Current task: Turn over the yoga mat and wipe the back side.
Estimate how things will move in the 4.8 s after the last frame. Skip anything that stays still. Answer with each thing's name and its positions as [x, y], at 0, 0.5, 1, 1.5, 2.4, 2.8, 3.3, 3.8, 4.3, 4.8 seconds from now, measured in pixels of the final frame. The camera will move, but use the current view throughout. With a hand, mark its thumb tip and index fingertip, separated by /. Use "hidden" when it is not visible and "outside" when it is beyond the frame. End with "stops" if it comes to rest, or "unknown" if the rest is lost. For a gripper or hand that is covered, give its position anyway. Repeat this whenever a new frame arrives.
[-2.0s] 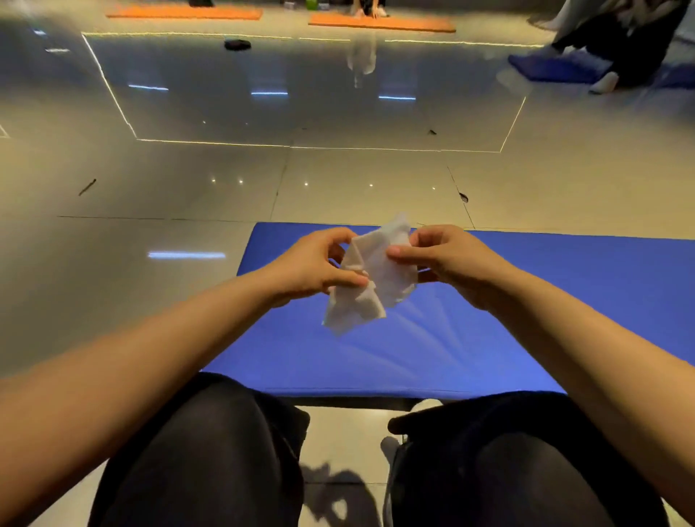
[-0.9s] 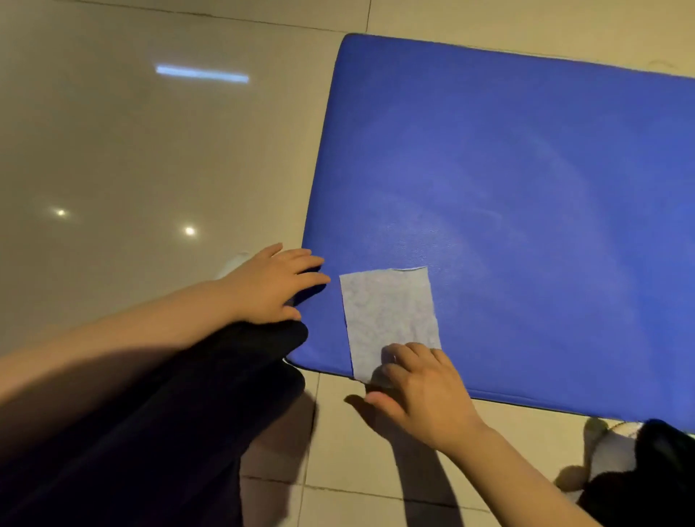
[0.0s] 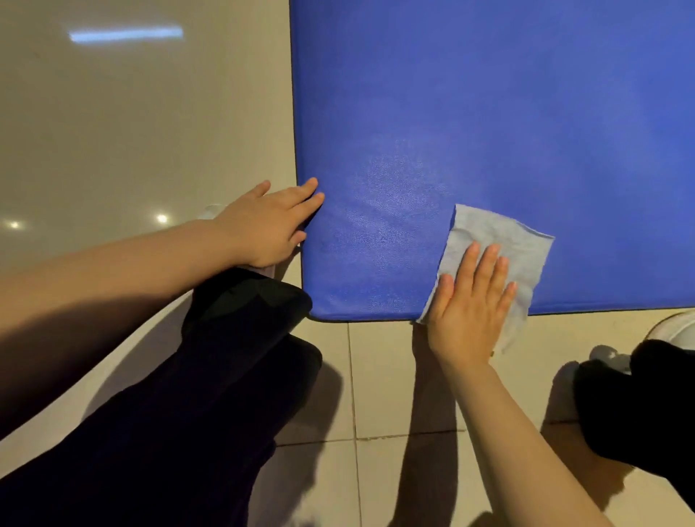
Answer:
white wet wipe: [488, 276] [469, 271] [361, 265] [376, 259] [508, 258] [494, 251] [452, 203] [338, 201] [546, 202] [528, 163]
left hand: [303, 228]/[319, 183] [303, 224]/[312, 191] [307, 209]/[319, 169] [303, 206]/[319, 170] [301, 228]/[302, 186] [299, 211]/[309, 180] [298, 198]/[319, 147] [295, 178]/[310, 135] [334, 229]/[314, 137] [337, 228]/[316, 136]
right hand: [450, 276]/[478, 249] [431, 285]/[453, 253] [336, 293]/[339, 258] [342, 282]/[351, 244] [478, 256]/[501, 234] [459, 254]/[480, 228] [419, 211]/[438, 179] [300, 217]/[304, 185] [509, 199]/[541, 185] [490, 168]/[510, 143]

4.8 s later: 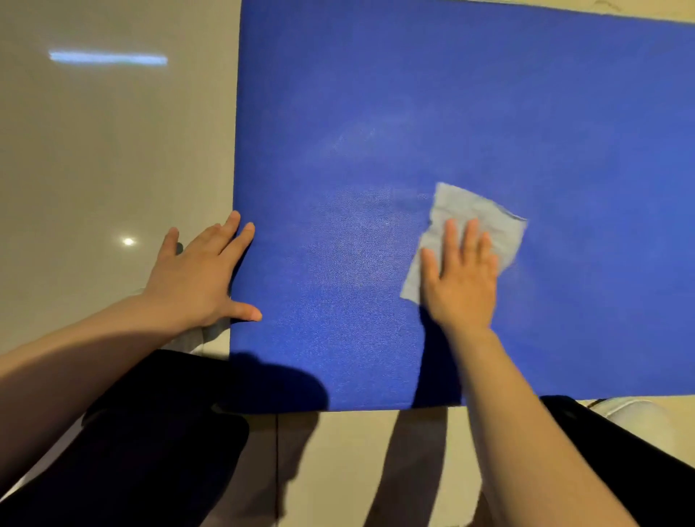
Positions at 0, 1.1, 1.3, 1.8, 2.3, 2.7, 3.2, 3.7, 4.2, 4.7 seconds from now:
white wet wipe: [464, 250] [273, 229] [355, 178] [306, 186] [454, 256] [481, 211] [279, 152] [417, 145] [466, 136] [352, 178]
left hand: [266, 313]/[250, 216] [254, 323]/[204, 238] [254, 339]/[240, 241] [242, 357]/[244, 268] [232, 368]/[234, 277] [230, 370]/[257, 256] [240, 307]/[248, 221] [233, 324]/[248, 234] [240, 321]/[257, 221] [240, 319]/[252, 220]
right hand: [427, 254]/[449, 227] [234, 248]/[241, 214] [320, 183]/[338, 146] [283, 200]/[285, 159] [419, 259]/[446, 236] [439, 209]/[471, 181] [251, 162]/[259, 118] [385, 130]/[414, 111] [427, 126]/[463, 104] [326, 191]/[335, 163]

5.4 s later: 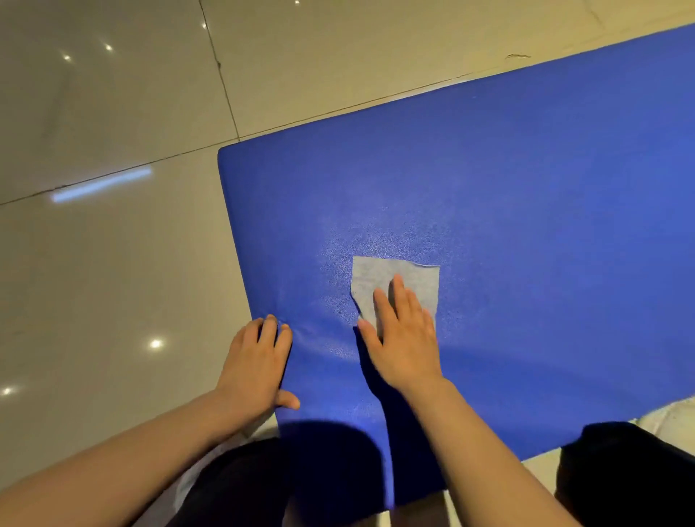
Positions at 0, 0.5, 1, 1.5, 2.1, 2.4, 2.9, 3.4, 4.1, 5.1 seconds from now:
white wet wipe: [395, 297] [398, 308] [398, 308] [404, 306] [391, 248] [397, 250] [432, 234] [285, 232] [294, 228] [306, 189]
left hand: [282, 456]/[263, 366] [265, 388]/[286, 324] [284, 248]/[292, 247] [242, 220]/[250, 184] [250, 203]/[246, 167] [248, 209]/[245, 170] [243, 202]/[238, 179] [230, 179]/[225, 160] [228, 170]/[226, 166] [213, 157]/[226, 145]
right hand: [361, 322]/[376, 292] [350, 414]/[362, 372] [381, 401]/[403, 364] [375, 285]/[395, 268] [353, 233]/[376, 207] [358, 228]/[394, 210] [388, 218]/[426, 195] [247, 242]/[259, 217] [263, 232]/[276, 212] [277, 190]/[289, 173]

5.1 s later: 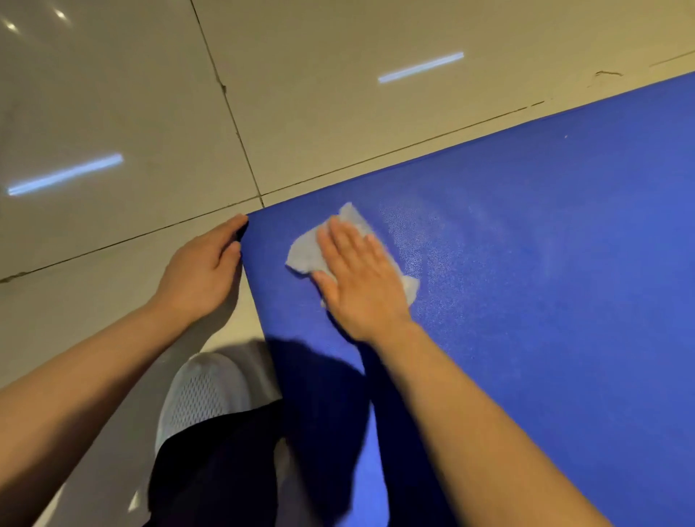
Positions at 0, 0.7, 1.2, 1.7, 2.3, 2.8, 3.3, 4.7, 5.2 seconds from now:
white wet wipe: [352, 260] [361, 258] [291, 296] [286, 266] [366, 212] [483, 175] [491, 213] [333, 221] [460, 196]
left hand: [238, 245]/[249, 214] [215, 197]/[236, 205] [208, 196]/[236, 204] [194, 180]/[239, 201] [317, 274]/[260, 207] [338, 305]/[282, 207] [343, 307]/[281, 208] [261, 366]/[267, 327] [271, 378]/[278, 345]
right hand: [322, 275]/[330, 242] [319, 268]/[329, 231] [262, 311]/[268, 278] [247, 290]/[251, 263] [329, 206]/[347, 172] [462, 173]/[470, 143] [471, 223]/[478, 196] [310, 234]/[321, 192] [428, 206]/[446, 180]

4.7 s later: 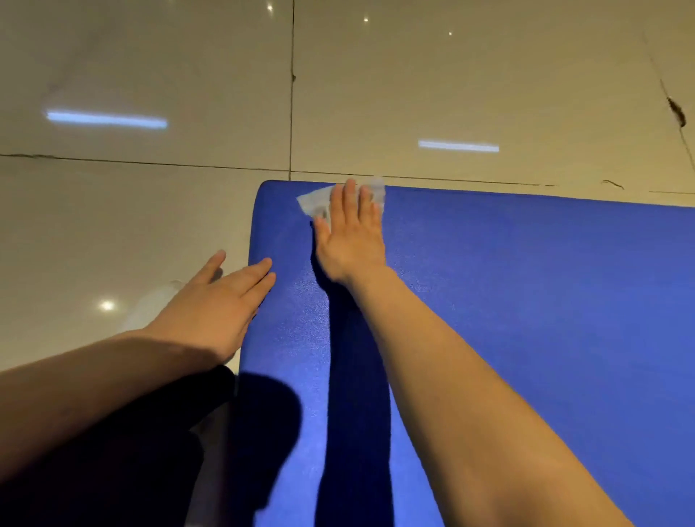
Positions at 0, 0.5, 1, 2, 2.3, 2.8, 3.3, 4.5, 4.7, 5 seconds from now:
white wet wipe: [346, 213] [463, 233] [405, 252] [352, 374] [409, 381] [291, 486] [492, 501] outside outside outside
left hand: [233, 316]/[252, 283] [239, 329]/[257, 302] [241, 323]/[259, 307] [267, 364]/[276, 325] [275, 401]/[292, 348] [293, 411]/[291, 349] [303, 492]/[316, 427] outside/[289, 505] outside outside
right hand: [323, 215]/[345, 185] [433, 231]/[455, 217] [385, 258]/[400, 229] [316, 400]/[341, 357] [383, 406]/[393, 365] outside/[265, 478] [453, 512]/[460, 473] outside outside outside

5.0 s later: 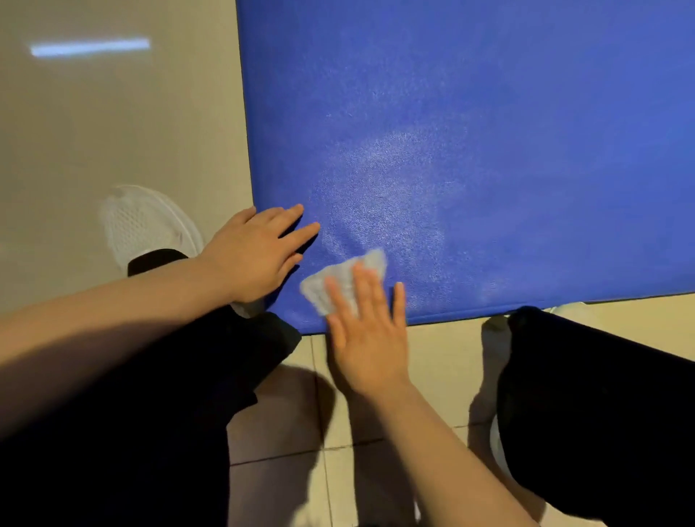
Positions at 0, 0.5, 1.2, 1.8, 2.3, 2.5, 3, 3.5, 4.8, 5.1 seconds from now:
white wet wipe: [347, 286] [411, 311] [356, 271] [356, 300] [352, 271] [367, 269] [397, 242] [331, 289] [343, 289] [495, 243]
left hand: [294, 260]/[296, 238] [310, 265]/[319, 227] [351, 265]/[343, 249] [319, 269]/[327, 216] [306, 327]/[322, 280] [319, 333]/[324, 262] [274, 259]/[281, 216] [283, 255]/[275, 217] [284, 246]/[278, 214] [307, 286]/[288, 227]
right hand: [337, 314]/[338, 280] [381, 326]/[391, 294] [360, 256]/[357, 263] [391, 264]/[404, 264] [368, 296]/[394, 258] [426, 271]/[439, 246] [352, 259]/[365, 217] [309, 313]/[305, 279] [314, 327]/[315, 293] [456, 231]/[490, 211]

